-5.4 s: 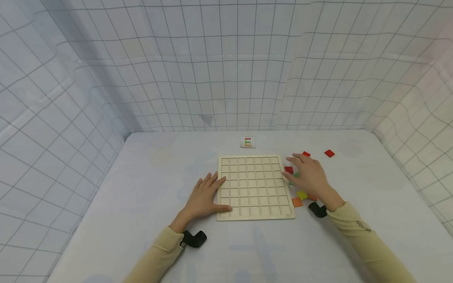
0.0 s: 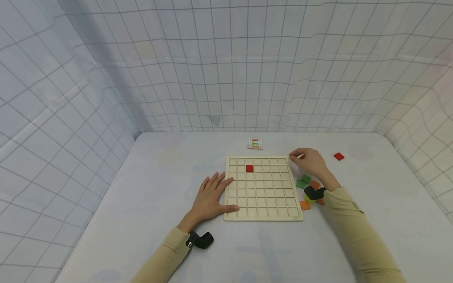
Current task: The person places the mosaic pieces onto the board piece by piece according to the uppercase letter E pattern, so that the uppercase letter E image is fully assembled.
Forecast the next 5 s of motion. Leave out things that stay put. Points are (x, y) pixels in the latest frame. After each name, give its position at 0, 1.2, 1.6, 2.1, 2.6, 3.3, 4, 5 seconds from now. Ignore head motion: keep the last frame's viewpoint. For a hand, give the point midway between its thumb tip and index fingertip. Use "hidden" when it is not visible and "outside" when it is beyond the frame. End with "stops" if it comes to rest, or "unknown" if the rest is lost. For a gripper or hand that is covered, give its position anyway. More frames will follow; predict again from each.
red square tile: hidden (313, 158) (310, 160) (306, 160) (289, 161) (262, 166) (258, 168) (258, 168)
right hand: (282, 157) (306, 161) (302, 162) (298, 162) (281, 163) (257, 166) stops

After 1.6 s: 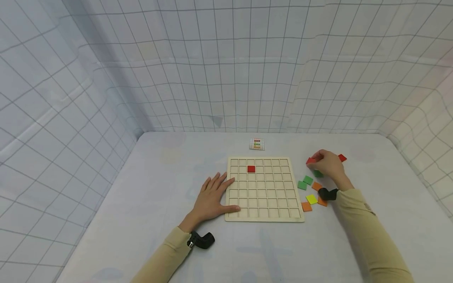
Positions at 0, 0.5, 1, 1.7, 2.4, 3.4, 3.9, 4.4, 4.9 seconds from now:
red square tile: (311, 161) (308, 161) (291, 162) (264, 167) (260, 168) stops
right hand: (304, 163) (300, 163) (282, 164) (258, 167) (254, 167) (255, 168) (256, 169) (278, 163) (321, 152)

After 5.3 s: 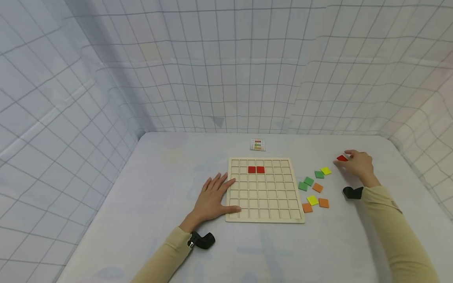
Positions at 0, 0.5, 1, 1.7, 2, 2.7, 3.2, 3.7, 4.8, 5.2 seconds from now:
red square tile: (342, 159) (341, 161) (343, 167) (308, 164) (287, 167) (270, 169) stops
right hand: (333, 158) (331, 165) (331, 169) (299, 167) (281, 169) (264, 169) (265, 169) (264, 168) (292, 168) (313, 167)

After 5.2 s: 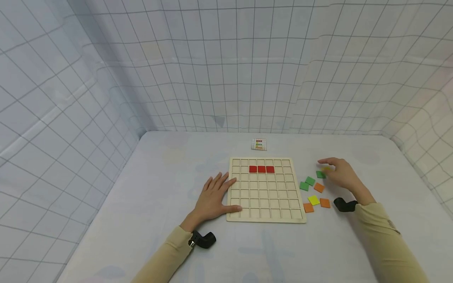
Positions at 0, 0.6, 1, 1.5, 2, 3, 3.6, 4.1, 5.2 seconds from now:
yellow square tile: hidden (329, 173) (331, 177) (331, 178) (321, 175) (262, 178) (253, 176) stops
right hand: (314, 167) (320, 174) (322, 178) (322, 178) (314, 178) (258, 178) (248, 176) (249, 176) (251, 179)

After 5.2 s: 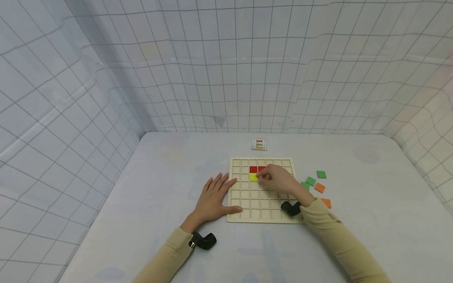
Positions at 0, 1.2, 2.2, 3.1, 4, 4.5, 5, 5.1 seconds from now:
green square tile: (321, 175) (321, 175) (322, 176) (306, 175) (262, 185) (255, 185) stops
right hand: (251, 179) (304, 174) (313, 178) (297, 177) (256, 185) (249, 184) stops

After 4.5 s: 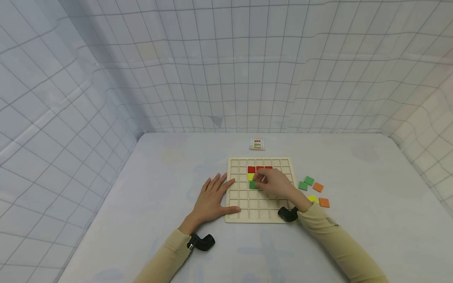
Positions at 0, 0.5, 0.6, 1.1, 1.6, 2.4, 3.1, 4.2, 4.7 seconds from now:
green square tile: (303, 186) (303, 186) (303, 186) (303, 186) (303, 186) (303, 186) (304, 185) (292, 184) (270, 185)
right hand: (248, 184) (246, 184) (246, 184) (248, 184) (249, 186) (287, 185) (295, 188) (283, 186) (265, 186)

